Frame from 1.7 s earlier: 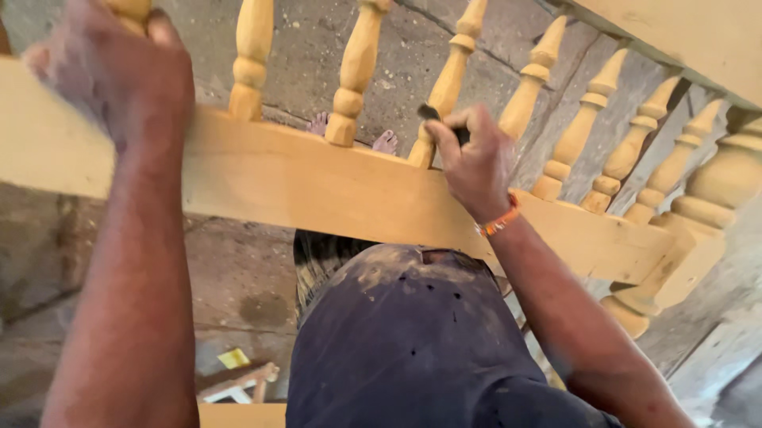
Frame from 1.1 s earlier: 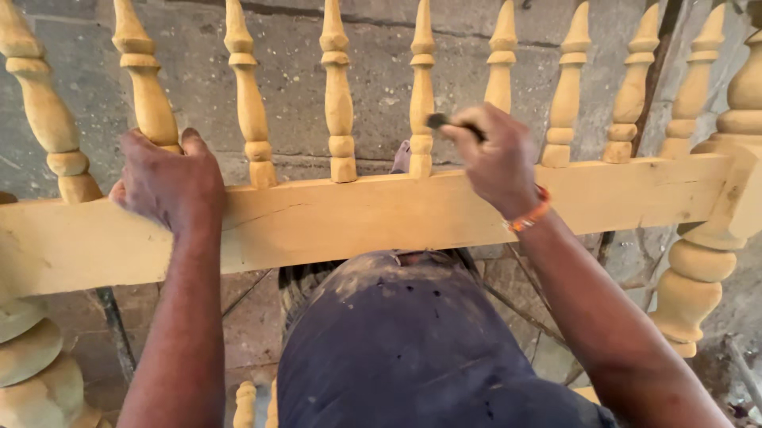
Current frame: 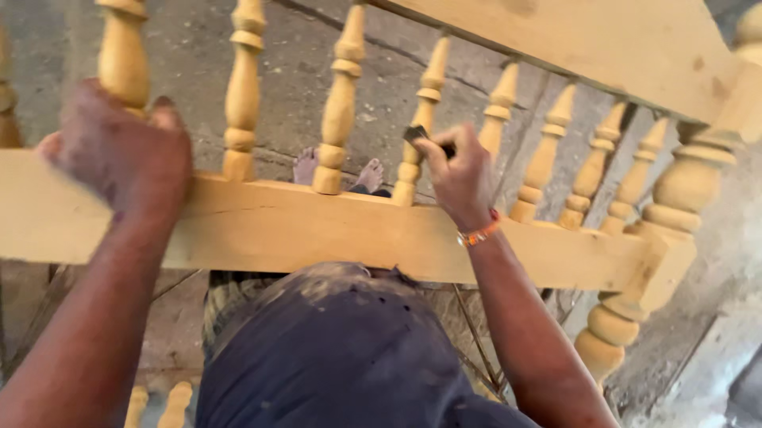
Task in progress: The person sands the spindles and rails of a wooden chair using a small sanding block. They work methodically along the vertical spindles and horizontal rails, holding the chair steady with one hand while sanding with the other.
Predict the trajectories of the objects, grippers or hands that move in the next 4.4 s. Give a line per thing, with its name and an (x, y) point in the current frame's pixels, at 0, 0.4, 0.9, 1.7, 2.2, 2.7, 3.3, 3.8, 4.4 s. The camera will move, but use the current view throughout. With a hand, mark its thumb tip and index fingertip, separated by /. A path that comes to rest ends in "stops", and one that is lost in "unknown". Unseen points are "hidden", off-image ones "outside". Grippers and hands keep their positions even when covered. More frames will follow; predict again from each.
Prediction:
small dark folded sandpaper piece: (418, 136) (425, 117) (423, 102) (439, 67) (405, 84) (424, 84) (412, 91) (416, 93) (408, 80)
left hand: (163, 106)/(105, 87) (162, 110)/(108, 93) (172, 120)/(116, 106) (172, 123)/(124, 110) (168, 122)/(116, 111) (164, 125)/(115, 109) (171, 128)/(121, 116) (168, 134)/(121, 118) (164, 136)/(116, 116)
right hand: (423, 110)/(441, 117) (428, 104)/(438, 106) (434, 116)/(438, 116) (437, 95)/(443, 96) (430, 91)/(438, 89) (434, 92)/(443, 93) (413, 106)/(417, 103) (422, 94)/(436, 90) (419, 94)/(437, 97)

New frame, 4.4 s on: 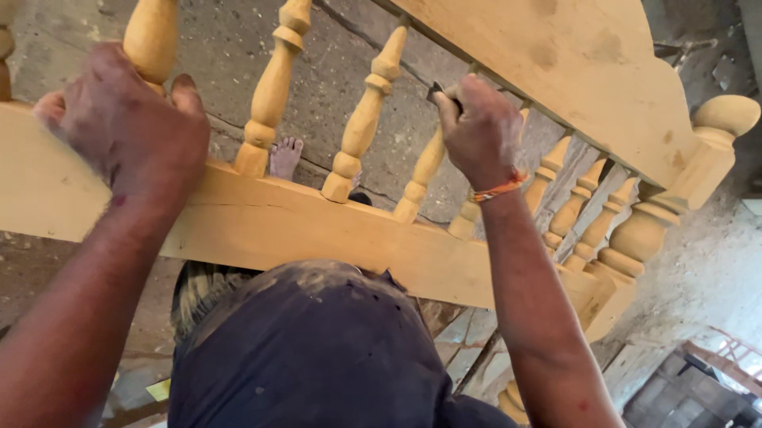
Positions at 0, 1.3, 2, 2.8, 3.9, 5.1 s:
small dark folded sandpaper piece: (436, 93) (451, 104) (479, 78) (510, 84) (481, 83) hidden
left hand: (174, 97)/(123, 65) (185, 108)/(141, 79) (185, 99)/(132, 70) (184, 70)/(113, 35) (191, 73)/(118, 35) (186, 84)/(120, 47)
right hand: (444, 108)/(460, 115) (454, 94)/(471, 98) (483, 86)/(494, 102) (513, 84)/(516, 107) (472, 110)/(475, 116) (458, 152)/(464, 122)

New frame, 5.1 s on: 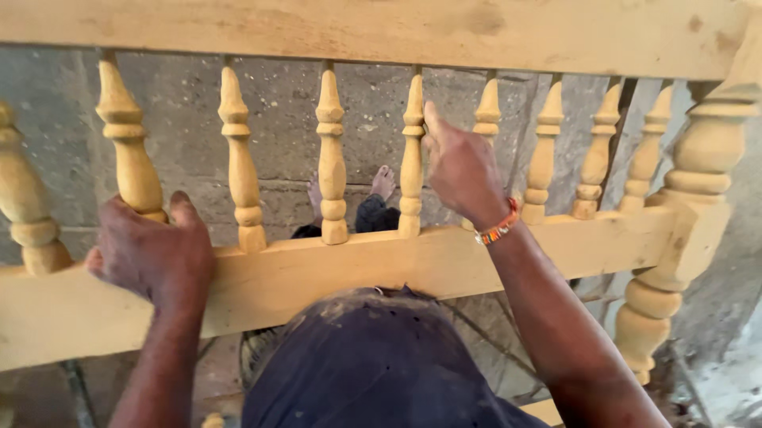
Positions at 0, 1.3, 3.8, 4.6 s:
left hand: (180, 201)/(125, 200) (176, 199)/(124, 199) (149, 198)/(119, 197) (163, 176)/(119, 179)
right hand: (437, 143)/(432, 109) (417, 187)/(427, 149) (415, 189)/(384, 172) (421, 143)/(429, 136)

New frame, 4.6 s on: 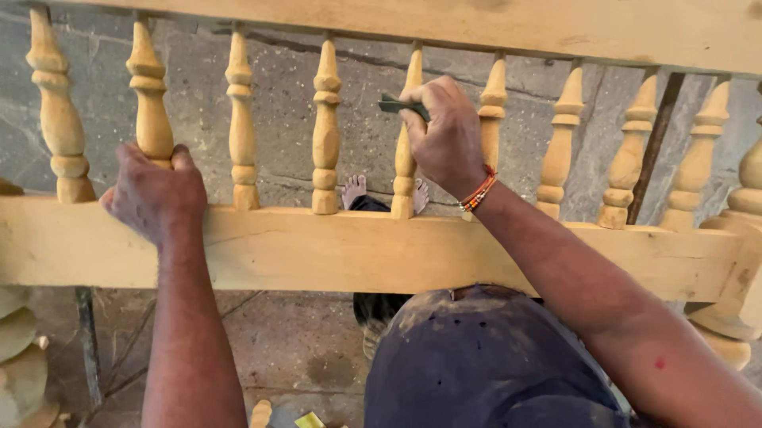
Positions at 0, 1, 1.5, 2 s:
small dark folded sandpaper piece: (398, 106) (376, 119) (385, 115) (392, 112)
left hand: (184, 157)/(148, 157) (190, 171)/(155, 167) (179, 174)/(163, 174) (175, 158)/(142, 156)
right hand: (405, 118)/(410, 108) (392, 126)/(392, 120) (394, 117)/(407, 115) (406, 129)/(418, 131)

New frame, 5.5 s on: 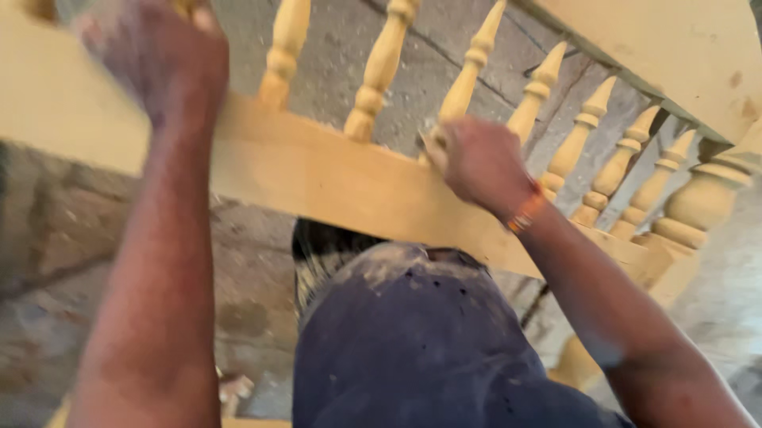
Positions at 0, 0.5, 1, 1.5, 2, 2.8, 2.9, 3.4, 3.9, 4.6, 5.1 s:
small dark folded sandpaper piece: (425, 140) (470, 173) (505, 140) (487, 117) (469, 96) (485, 86) (487, 84) (498, 77) (463, 82) (454, 60) (501, 87)
left hand: (201, 14)/outside (461, 184)/(446, 167) (506, 150)/(501, 135) (500, 99)/(493, 92) (465, 97)/(468, 88) (497, 106)/(481, 97) (492, 106)/(477, 97) (500, 86)/(499, 80) (457, 94)/(456, 82) (456, 66)/(456, 56) (506, 100)/(505, 89)
right hand: (427, 142)/(444, 142) (498, 192)/(513, 172) (591, 227)/(594, 225) (585, 224)/(587, 217) (582, 231)/(586, 223) (582, 229)/(583, 224) (580, 233)/(582, 229) (574, 236)/(576, 232) (581, 239)/(584, 232) stops

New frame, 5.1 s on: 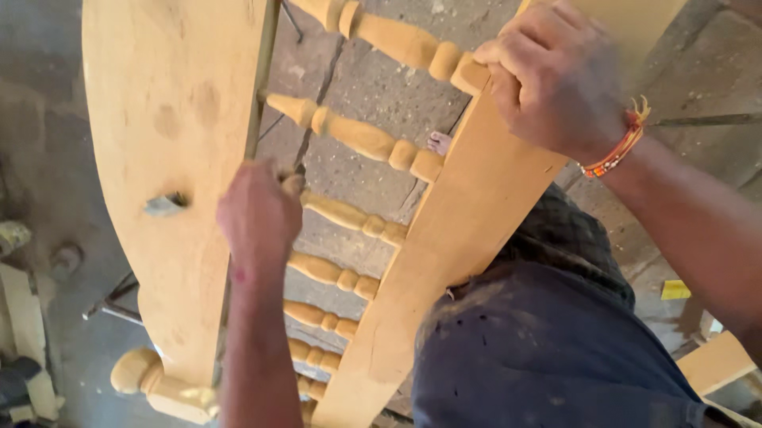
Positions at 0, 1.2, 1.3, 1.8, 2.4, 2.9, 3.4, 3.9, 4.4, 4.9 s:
small dark folded sandpaper piece: (289, 175) (267, 166) (265, 181) (272, 168) (289, 168) (300, 162) (315, 155) (356, 172) (351, 169) (326, 156)
left hand: (303, 164)/(297, 159) (278, 167)/(271, 161) (271, 183)/(263, 181) (285, 172)/(272, 174) (296, 172)/(289, 171) (302, 172)/(296, 170) (307, 166)/(308, 172) (341, 165)/(342, 167) (329, 171)/(334, 171) (323, 167)/(321, 170)

